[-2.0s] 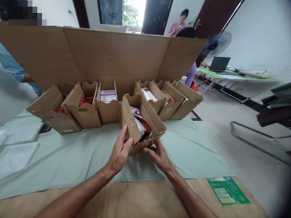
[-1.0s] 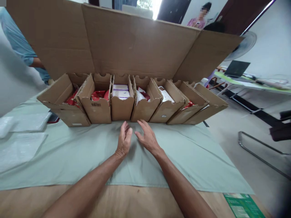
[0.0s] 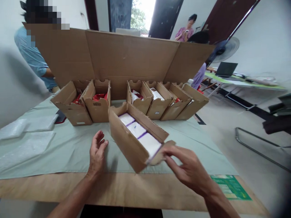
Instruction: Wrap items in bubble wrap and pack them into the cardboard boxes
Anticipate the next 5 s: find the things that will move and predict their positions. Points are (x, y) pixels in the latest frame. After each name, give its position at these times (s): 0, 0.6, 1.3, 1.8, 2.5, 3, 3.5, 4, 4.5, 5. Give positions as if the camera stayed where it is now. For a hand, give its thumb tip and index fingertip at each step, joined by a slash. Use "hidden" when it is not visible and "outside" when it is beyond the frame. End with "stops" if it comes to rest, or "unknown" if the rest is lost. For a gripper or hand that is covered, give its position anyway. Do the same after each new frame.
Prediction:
cardboard box with white and purple packs: (139, 137) (144, 133) (140, 121) stops
bubble wrap sheet: (26, 148) (26, 148) (26, 148) (34, 144) (84, 160) (123, 167) (131, 158) (134, 158) (128, 159) (135, 160)
left hand: (106, 139)/(101, 132) (118, 145)/(118, 136) (122, 148)/(117, 135) (43, 156)/(47, 148) (73, 147)/(72, 147) (103, 165)/(99, 168) (97, 174)/(102, 168) (104, 166)/(109, 157) (125, 167)/(132, 153) (110, 161)/(115, 148)
right hand: (162, 153)/(158, 152) (159, 148)/(160, 144) (149, 140)/(151, 136) (151, 152)/(153, 142) (138, 168)/(135, 152) (146, 159)/(149, 162) (174, 179)/(173, 177) (168, 159)/(167, 159) (137, 165)/(133, 153) (164, 158)/(160, 152)

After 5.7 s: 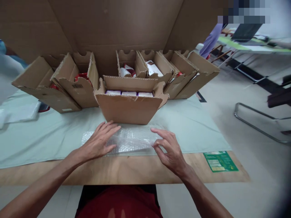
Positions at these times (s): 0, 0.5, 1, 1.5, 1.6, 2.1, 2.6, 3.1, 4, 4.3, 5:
bubble wrap sheet: (125, 140) (124, 158) (123, 158) (123, 160) (122, 161) (124, 149) (121, 150) (135, 148) (113, 146) (113, 144) (117, 144)
left hand: (112, 143)/(118, 129) (85, 176)/(89, 165) (104, 166)/(110, 151) (86, 182)/(99, 166) (83, 179)/(97, 167) (86, 149)/(83, 150) (85, 147)/(80, 150) (100, 147)/(98, 136) (99, 142)/(102, 137) (95, 139)/(96, 131) (110, 147)/(115, 138)
right hand: (157, 142)/(156, 146) (166, 177)/(161, 166) (143, 161)/(138, 150) (171, 183)/(160, 167) (169, 180)/(159, 170) (167, 150)/(166, 151) (157, 145)/(158, 145) (171, 145)/(174, 138) (131, 146)/(127, 142) (127, 152)/(123, 147) (122, 153)/(118, 144)

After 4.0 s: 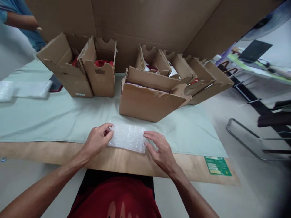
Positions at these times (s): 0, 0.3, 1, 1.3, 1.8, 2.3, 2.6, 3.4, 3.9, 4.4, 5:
bubble wrap sheet: (127, 137) (125, 136) (128, 136) (125, 136) (128, 138) (133, 145) (140, 138) (160, 88) (158, 88) (163, 88) (156, 91)
left hand: (114, 132)/(115, 127) (108, 128)/(108, 121) (121, 138)/(126, 131) (111, 131)/(111, 124) (110, 135)/(105, 137) (111, 139)/(103, 118) (113, 130)/(114, 131) (157, 82)/(136, 94) (157, 80)/(138, 88) unknown
right hand: (146, 141)/(142, 136) (139, 145)/(135, 140) (133, 146)/(129, 136) (152, 141)/(150, 138) (149, 144)/(150, 146) (159, 142)/(159, 128) (172, 140)/(164, 138) (172, 89)/(176, 99) (174, 94)/(172, 99) (189, 83)/(182, 89) (175, 107)/(183, 90)

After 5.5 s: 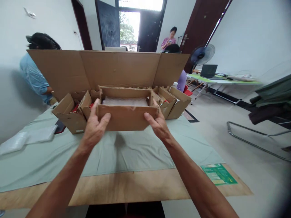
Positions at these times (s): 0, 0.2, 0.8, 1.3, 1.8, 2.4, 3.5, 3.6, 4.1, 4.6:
cardboard box with white and purple packs: (127, 110) (130, 128) (117, 134) (106, 131) (108, 126) (114, 113) (113, 101) stops
cardboard box with red packets: (90, 104) (90, 104) (90, 104) (90, 104) (90, 104) (90, 104) (92, 107) (90, 108) (120, 143) (126, 139)
bubble wrap sheet: (126, 102) (128, 123) (115, 129) (105, 128) (109, 124) (113, 109) (114, 100) stops
left hand: (109, 115)/(101, 101) (109, 133)/(98, 118) (115, 157)/(94, 141) (119, 167)/(100, 151) (125, 164)/(109, 147) (129, 137)/(120, 122) (98, 151)/(95, 144) (93, 149)/(88, 142) (83, 155)/(81, 146) (108, 161)/(104, 148)
right hand: (145, 115)/(151, 98) (148, 129)/(153, 112) (135, 121)/(134, 113) (121, 117)/(126, 110) (121, 115)/(121, 109) (127, 123)/(125, 122) (100, 109)/(98, 107) (101, 111)/(98, 111) (152, 139)/(150, 132) (143, 156)/(142, 143)

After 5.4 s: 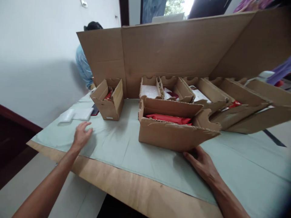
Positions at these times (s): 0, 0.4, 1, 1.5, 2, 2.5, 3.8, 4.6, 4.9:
cardboard box with red packets: (175, 125) (171, 130) stops
bubble wrap sheet: (66, 116) (67, 116) (103, 138) (169, 178) (164, 172) (167, 172) (165, 170) (166, 189) (165, 187)
left hand: (92, 128)/(92, 124) (71, 118)/(66, 115) unknown
right hand: (184, 151)/(184, 146) (183, 150)/(185, 149) (195, 148)/(195, 142) (187, 176)/(181, 172) (215, 189)/(214, 179) (214, 185)/(211, 190) (192, 174)/(188, 176) outside (180, 197)/(174, 177)

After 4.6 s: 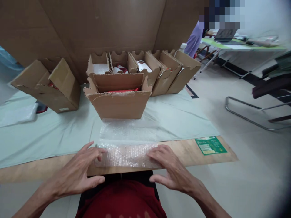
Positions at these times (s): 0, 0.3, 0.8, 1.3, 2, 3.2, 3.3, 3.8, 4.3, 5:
bubble wrap sheet: (128, 145) (128, 145) (129, 146) (130, 145) (130, 146) (130, 154) (131, 156) (127, 164) (119, 143) (120, 140)
left hand: (99, 170)/(101, 161) (115, 146)/(121, 136) (124, 147)/(125, 134) (114, 166)/(117, 145) (102, 159)/(110, 153) (104, 140)/(100, 142) (104, 141)/(99, 145) (121, 137)/(124, 134) (114, 160)/(110, 139) (117, 161)/(117, 153)
right hand: (152, 169)/(149, 156) (137, 146)/(133, 134) (136, 139)/(133, 129) (156, 165)/(152, 148) (160, 151)/(157, 153) (153, 154)/(152, 147) (155, 157)/(152, 147) (137, 187)/(130, 179) (134, 143)/(130, 138) (129, 153)/(125, 151)

